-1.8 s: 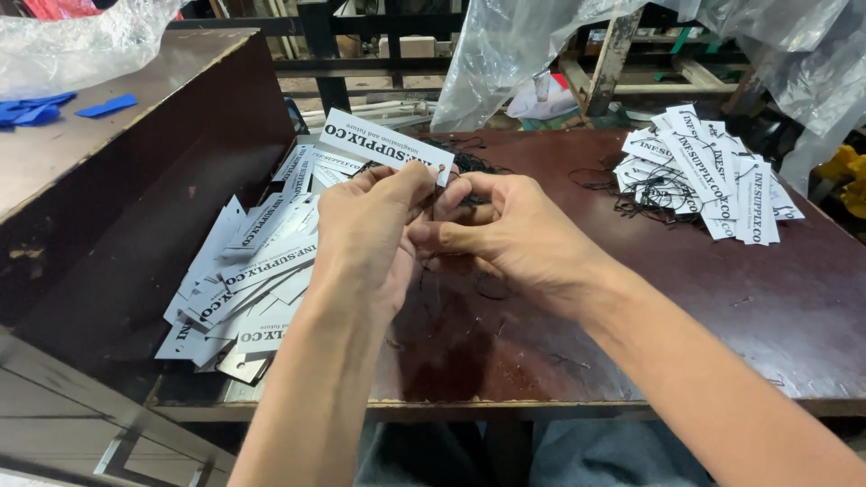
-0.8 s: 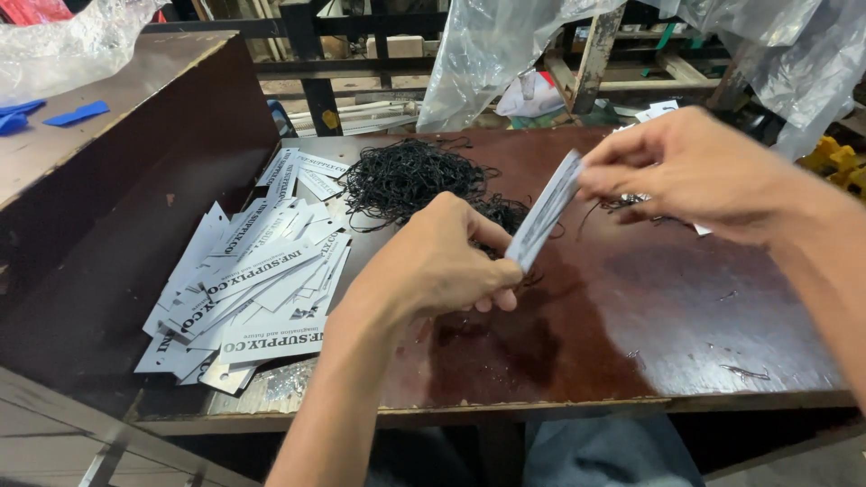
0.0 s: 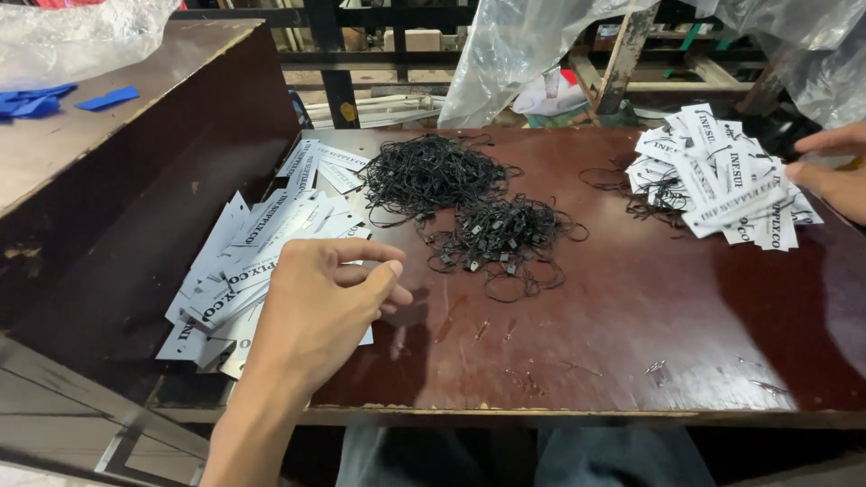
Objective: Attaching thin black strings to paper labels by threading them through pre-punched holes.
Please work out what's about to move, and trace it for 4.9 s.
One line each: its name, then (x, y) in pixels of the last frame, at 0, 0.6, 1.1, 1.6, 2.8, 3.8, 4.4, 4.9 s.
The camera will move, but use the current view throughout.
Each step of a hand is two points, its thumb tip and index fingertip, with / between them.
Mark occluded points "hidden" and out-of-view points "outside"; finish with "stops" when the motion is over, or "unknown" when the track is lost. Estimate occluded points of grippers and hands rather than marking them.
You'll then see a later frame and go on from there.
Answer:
thin black string: hidden (546, 286) (547, 251) (534, 196) (588, 145) (593, 166) (577, 184) (591, 217)
tangled bunch of black strings: (503, 233) (503, 227) (490, 232) (469, 230) (472, 230) (489, 223) (506, 238) (506, 242)
left hand: (388, 268)/(407, 269) (501, 275)/(492, 252) (462, 246)/(453, 225) (420, 214)/(438, 220) (429, 226)/(439, 222) (503, 212)/(495, 199) (531, 194)/(524, 183) (493, 223)/(509, 218)
right hand: (788, 165)/(798, 145) (560, 287)/(553, 282) (562, 244)/(554, 260) (578, 149)/(565, 168) (656, 65)/(656, 90) (670, 54)/(674, 76) (653, 60)/(651, 76) (576, 174)/(555, 168)

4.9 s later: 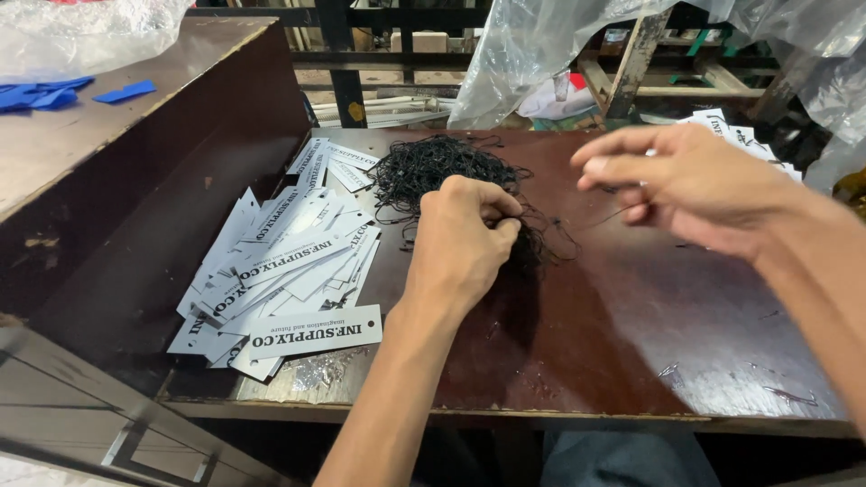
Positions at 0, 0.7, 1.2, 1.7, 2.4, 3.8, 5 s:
white printed paper label: (291, 257) (291, 257) (291, 257) (291, 257) (291, 257) (302, 252) (442, 217)
thin black string: (606, 218) (544, 241) (586, 203) (591, 197) (585, 214) (623, 288) (595, 292)
tangled bunch of black strings: (521, 241) (502, 240) (482, 237) (474, 237) (488, 233) (468, 229) (468, 229)
left hand: (507, 222)/(523, 217) (486, 214)/(504, 199) (453, 205)/(467, 205) (434, 227)/(434, 209) (466, 205)/(490, 211) (283, 219)/(295, 214) (441, 263)/(415, 223)
right hand: (592, 175)/(570, 168) (516, 226)/(524, 248) (544, 180)/(542, 197) (555, 173)/(548, 187) (550, 194)/(546, 210) (595, 248)/(579, 220) (543, 264)/(547, 228)

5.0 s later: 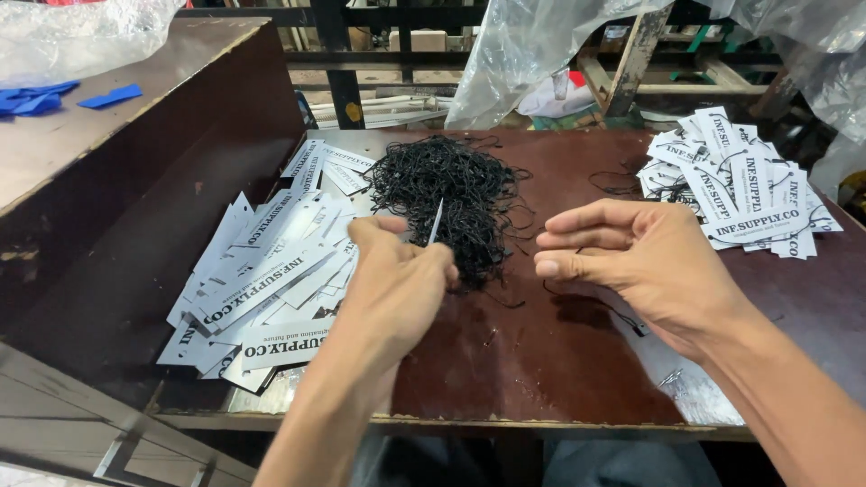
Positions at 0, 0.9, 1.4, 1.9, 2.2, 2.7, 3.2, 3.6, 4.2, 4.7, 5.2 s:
white printed paper label: (436, 225) (519, 242) (493, 229) (451, 221) (459, 227) (468, 245) (479, 266) (491, 269) (495, 271) (498, 272) (491, 270)
thin black string: (595, 300) (548, 301) (544, 277) (520, 237) (517, 247) (537, 259) (537, 256) (530, 247) (525, 249) (521, 261) (536, 268)
left hand: (435, 273)/(409, 230) (545, 276)/(545, 297) (527, 276)/(537, 266) (514, 242)/(509, 233) (520, 252)/(515, 251) (494, 203)/(495, 230) (467, 196)/(514, 249) (493, 222)/(520, 235) (501, 222)/(520, 236) (504, 231)/(488, 227) (495, 225)/(496, 238)
right hand: (541, 272)/(545, 235) (540, 318)/(538, 161) (532, 305)/(558, 150) (524, 260)/(509, 241) (522, 240)/(510, 246) (544, 218)/(528, 240) (541, 216)/(527, 232) (530, 214)/(504, 234) (517, 220)/(485, 243) (519, 231)/(517, 260) (524, 231)/(507, 231)

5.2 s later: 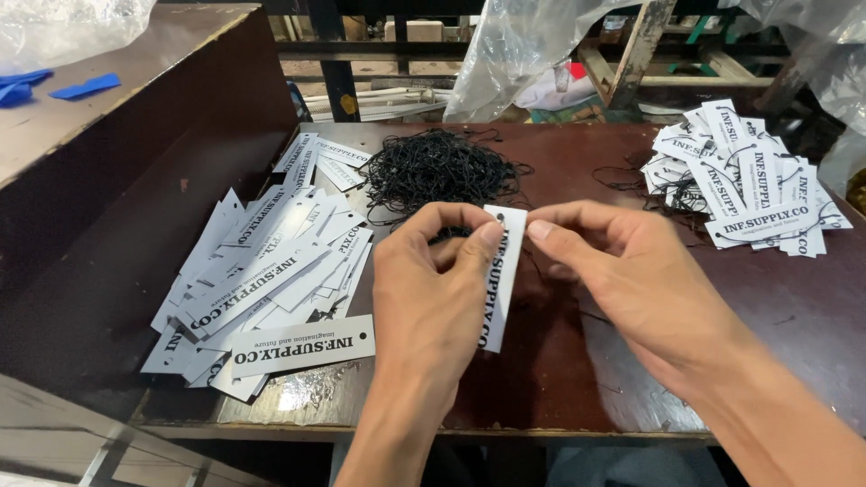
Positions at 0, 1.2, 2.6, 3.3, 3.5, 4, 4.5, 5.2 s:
white printed paper label: (498, 279) (524, 253) (740, 148) (761, 178) stops
thin black string: (541, 271) (450, 216) (726, 127) (744, 160) hidden hidden hidden hidden
thin black string: hidden hidden hidden (498, 299) (498, 299) (498, 299) (511, 284) (495, 264)
left hand: (497, 225)/(499, 239) (388, 232)/(389, 234) (363, 283)/(354, 281) (362, 282)/(360, 287) (369, 282)/(366, 291) (363, 268)/(374, 276) (355, 264)/(366, 274) (484, 264)/(492, 264)
right hand: (528, 231)/(510, 231) (534, 291)/(530, 316) (764, 177)/(765, 171) (773, 180)/(786, 187) (720, 180)/(734, 186) (539, 282)/(533, 284) (519, 294)/(521, 309) (495, 247)/(492, 264)

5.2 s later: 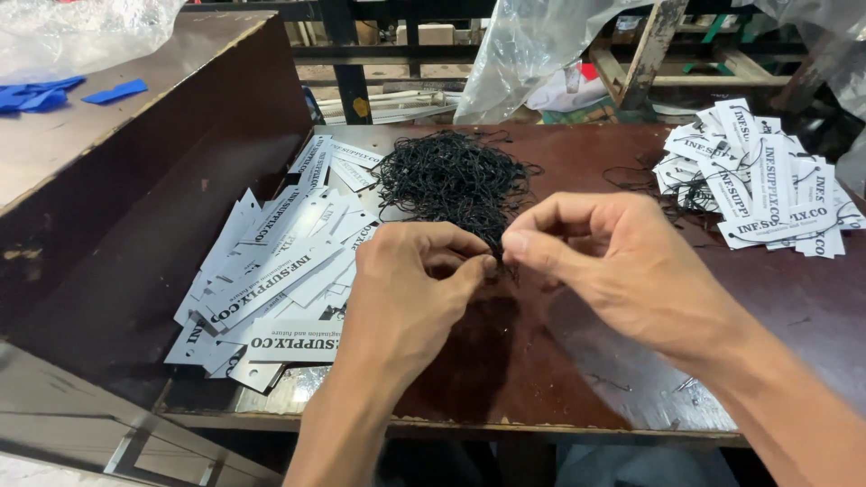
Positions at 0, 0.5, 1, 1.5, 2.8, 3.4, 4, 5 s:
white printed paper label: hidden hidden hidden hidden hidden (295, 234) (299, 238) (471, 251)
thin black string: (503, 260) (534, 197) (571, 165) (567, 142) (531, 245) (510, 255) (503, 266) (492, 276)
tangled bunch of black strings: (474, 225) (487, 240) (485, 236) (451, 236) stops
left hand: (494, 261)/(502, 261) (476, 235)/(479, 247) (468, 177)/(472, 177) (413, 166)/(426, 188) (305, 250)/(293, 231) (308, 257)/(292, 233) (335, 250)/(317, 222) (486, 262)/(482, 265)
right hand: (504, 244)/(501, 262) (555, 183)/(546, 209) (606, 155)/(601, 172) (633, 137)/(623, 150) (552, 228)/(529, 218) (525, 253)/(507, 243) (513, 259)/(505, 232) (479, 253)/(473, 225)

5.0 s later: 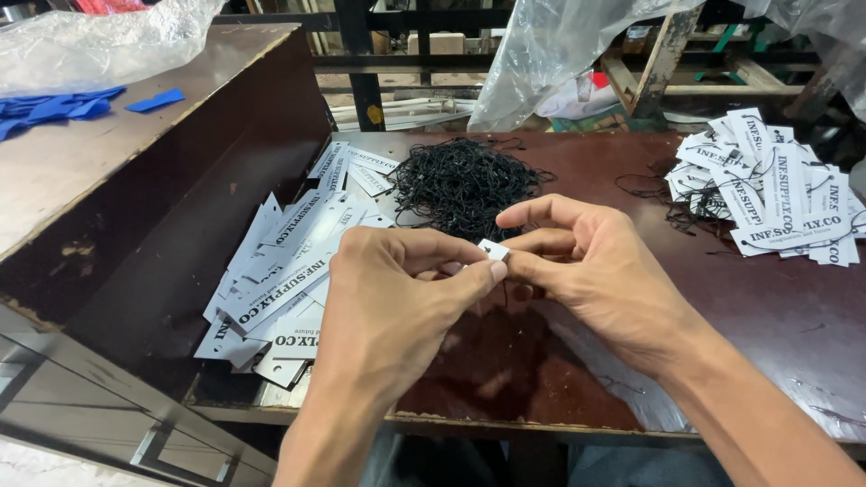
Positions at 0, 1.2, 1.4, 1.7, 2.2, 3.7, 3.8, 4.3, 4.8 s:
white printed paper label: (490, 254) (467, 323) (473, 324) (464, 312) (440, 297) (425, 299) (425, 296) (528, 253) (651, 203)
thin black string: (511, 277) (485, 260) (485, 259) (490, 256) (485, 263) (558, 243) (561, 241) (557, 247) (670, 172)
left hand: (505, 264)/(501, 267) (491, 271)/(484, 261) (502, 272)/(488, 265) (492, 267)/(478, 261) (456, 247)/(443, 250) (433, 251)/(420, 254) (433, 250)/(419, 251) (532, 210)/(516, 215) (623, 186)/(608, 187)
right hand: (498, 256)/(491, 229) (488, 267)/(482, 272) (484, 261)/(480, 270) (496, 250)/(489, 258) (515, 264)/(510, 273) (648, 236)/(636, 235) (654, 237)/(644, 236) (636, 272)/(625, 262) (669, 251)/(646, 253)

